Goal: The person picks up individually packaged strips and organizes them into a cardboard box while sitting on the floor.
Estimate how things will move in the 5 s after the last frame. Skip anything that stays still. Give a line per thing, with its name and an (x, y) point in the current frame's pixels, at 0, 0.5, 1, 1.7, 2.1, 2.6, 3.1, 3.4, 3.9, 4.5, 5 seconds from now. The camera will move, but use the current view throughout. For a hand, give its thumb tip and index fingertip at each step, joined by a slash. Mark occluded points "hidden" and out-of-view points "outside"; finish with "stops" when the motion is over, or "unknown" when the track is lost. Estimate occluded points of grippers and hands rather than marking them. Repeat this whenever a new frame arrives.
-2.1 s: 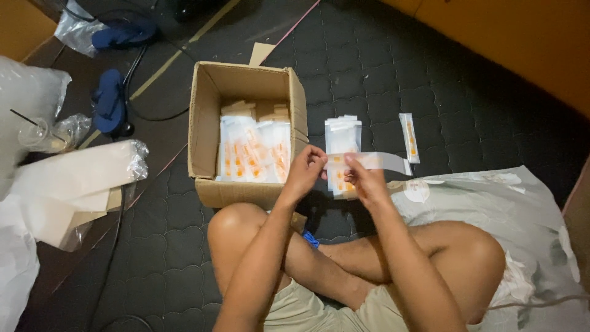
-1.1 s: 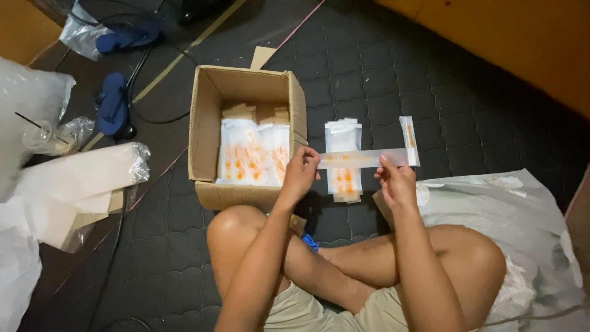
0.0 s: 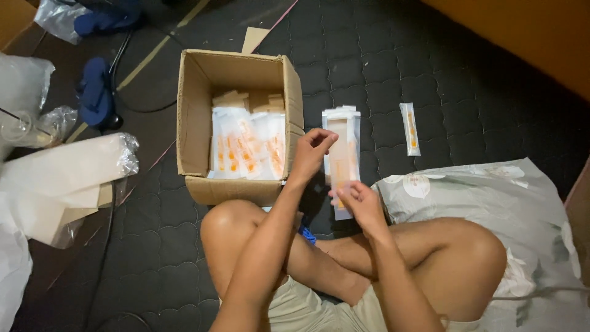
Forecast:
translucent packaging strip with orange print: (340, 169) (339, 168) (338, 167) (357, 163) (352, 161) (345, 151) (348, 152) (346, 152) (345, 151) (370, 171) (338, 176)
left hand: (337, 136)/(335, 137) (335, 138)/(333, 138) (335, 138)/(334, 138) (327, 148)/(325, 145) (329, 162)/(327, 159) (310, 150)/(307, 149) (311, 152)/(308, 149) (310, 152)/(308, 149) (310, 150)/(308, 148) (337, 202)/(347, 189) (333, 139)/(331, 141)
right hand: (339, 190)/(337, 185) (341, 213)/(338, 209) (340, 213)/(337, 209) (391, 184)/(387, 183) (333, 160)/(336, 163) (378, 153)/(381, 158) (391, 158)/(393, 161) (389, 158)/(390, 159) (389, 158)/(389, 158) (384, 132)/(384, 134) (341, 175)/(340, 171)

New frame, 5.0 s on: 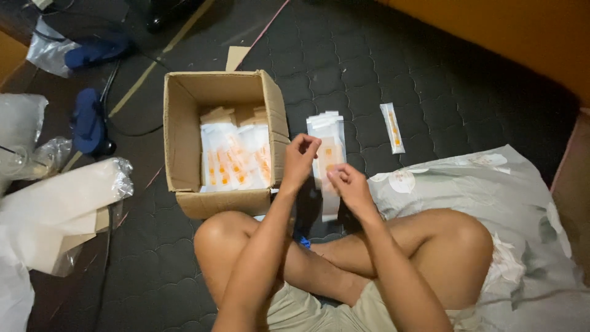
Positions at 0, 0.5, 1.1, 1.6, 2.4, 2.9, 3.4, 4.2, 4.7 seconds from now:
translucent packaging strip with orange print: (327, 175) (332, 179) (328, 178) (327, 183) (331, 165) (326, 150) (325, 152) (333, 155) (333, 155)
left hand: (319, 140)/(318, 143) (319, 134)/(319, 136) (317, 134)/(318, 135) (313, 146)/(310, 138) (327, 138)/(327, 138) (320, 122)/(320, 124) (319, 127)/(318, 129) (280, 93)/(274, 84) (261, 154)/(254, 151)
right hand: (331, 174)/(330, 171) (338, 206)/(337, 198) (336, 206)/(332, 201) (336, 207)/(337, 207) (336, 148)/(330, 145) (343, 186)/(335, 184) (338, 188)/(336, 180) (281, 157)/(283, 149) (271, 150)/(274, 141)

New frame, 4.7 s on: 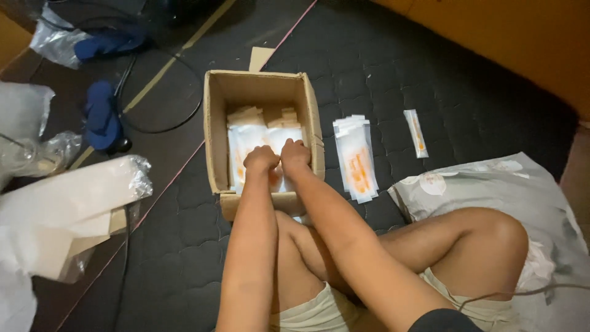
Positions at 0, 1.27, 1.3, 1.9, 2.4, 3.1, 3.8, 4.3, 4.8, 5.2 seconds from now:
translucent packaging strip with orange print: hidden (268, 146) (267, 148) (268, 153) (293, 156) (370, 172) (348, 142) (355, 143) stops
left hand: (277, 161)/(268, 157) (262, 132)/(259, 131) (262, 132)/(259, 132) (262, 138)/(259, 138) (273, 140)/(271, 133) (353, 171)/(346, 169) (324, 150)/(319, 150) (342, 146)/(340, 149) (324, 146)/(322, 146) (323, 143)/(320, 142)
right hand: (289, 157)/(292, 148) (278, 170)/(289, 143) (278, 170)/(289, 143) (280, 174)/(293, 140) (301, 168)/(305, 166) (379, 172)/(357, 173) (394, 152)/(365, 149) (346, 137)/(342, 139) (367, 131)/(370, 139) (387, 139)/(388, 140)

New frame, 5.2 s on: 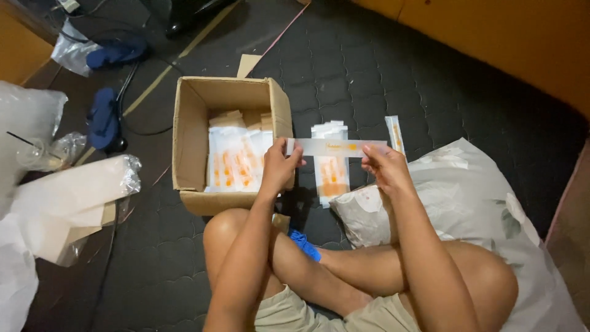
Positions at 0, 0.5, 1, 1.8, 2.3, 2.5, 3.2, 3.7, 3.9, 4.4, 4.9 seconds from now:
translucent packaging strip with orange print: (336, 148) (338, 146) (332, 146) (337, 165) (327, 169) (323, 170) (324, 164) (327, 165) (328, 156) (353, 158) (343, 144)
left hand: (299, 150)/(298, 148) (301, 150)/(299, 148) (294, 146)/(295, 144) (335, 139)/(336, 136) (322, 126)/(321, 126) (322, 129)/(321, 128) (320, 122)/(320, 122) (322, 124)/(323, 123) (304, 127)/(305, 118) (321, 164)/(322, 161) (298, 153)/(297, 151)
right hand: (368, 148)/(370, 149) (375, 144)/(376, 144) (370, 145)/(372, 144) (336, 145)/(338, 138) (328, 175)/(330, 165) (322, 180)/(323, 172) (325, 197)/(323, 188) (327, 197)/(327, 190) (345, 187)/(346, 180) (331, 164)/(334, 162) (363, 147)/(366, 147)

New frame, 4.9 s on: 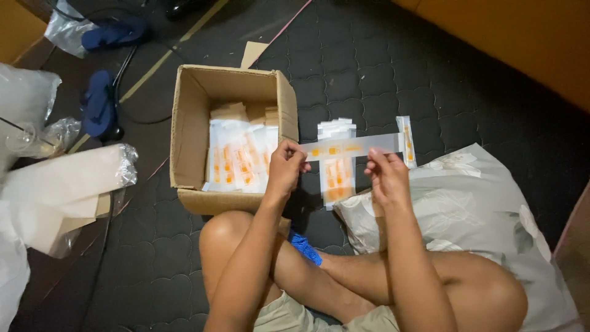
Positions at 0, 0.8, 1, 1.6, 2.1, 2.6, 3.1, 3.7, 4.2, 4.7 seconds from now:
translucent packaging strip with orange print: (352, 147) (358, 150) (359, 149) (373, 161) (344, 175) (338, 155) (333, 161) (332, 162) (340, 170) (352, 167)
left hand: (304, 154)/(303, 152) (305, 143)/(305, 141) (306, 145)/(306, 143) (321, 182)/(320, 182) (342, 157)/(342, 154) (333, 124)/(332, 123) (329, 131)/(328, 129) (328, 131)/(327, 130) (325, 152)/(316, 133) (339, 156)/(345, 151)
right hand: (374, 151)/(376, 151) (388, 157)/(390, 158) (390, 156)/(391, 158) (400, 151)/(401, 147) (350, 160)/(354, 154) (338, 192)/(340, 182) (332, 197)/(334, 192) (329, 196)/(331, 191) (342, 188)/(345, 191) (362, 163)/(346, 163)

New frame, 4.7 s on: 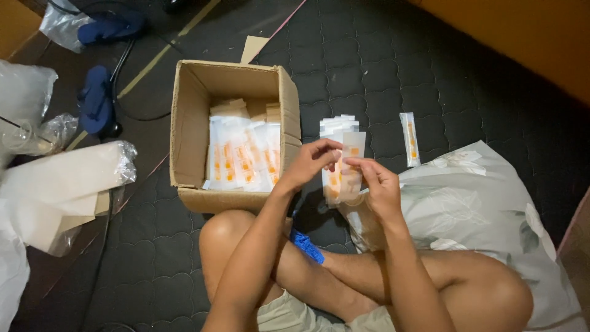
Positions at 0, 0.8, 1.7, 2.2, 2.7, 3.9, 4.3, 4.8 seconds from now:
translucent packaging strip with orange print: (351, 166) (329, 162) (330, 161) (371, 154) (364, 159) (357, 150) (373, 155) (341, 191)
left hand: (339, 155)/(344, 149) (325, 122)/(324, 125) (314, 129)/(313, 122) (316, 156)/(318, 153) (319, 161)/(321, 160) (303, 151)/(305, 146) (319, 172)/(321, 169) (337, 161)/(339, 160)
right hand: (362, 163)/(345, 162) (340, 195)/(331, 197) (344, 196)/(342, 195) (387, 162)/(390, 162) (363, 159)/(365, 164) (393, 158)/(396, 158) (405, 150)/(406, 147) (345, 164)/(349, 157)

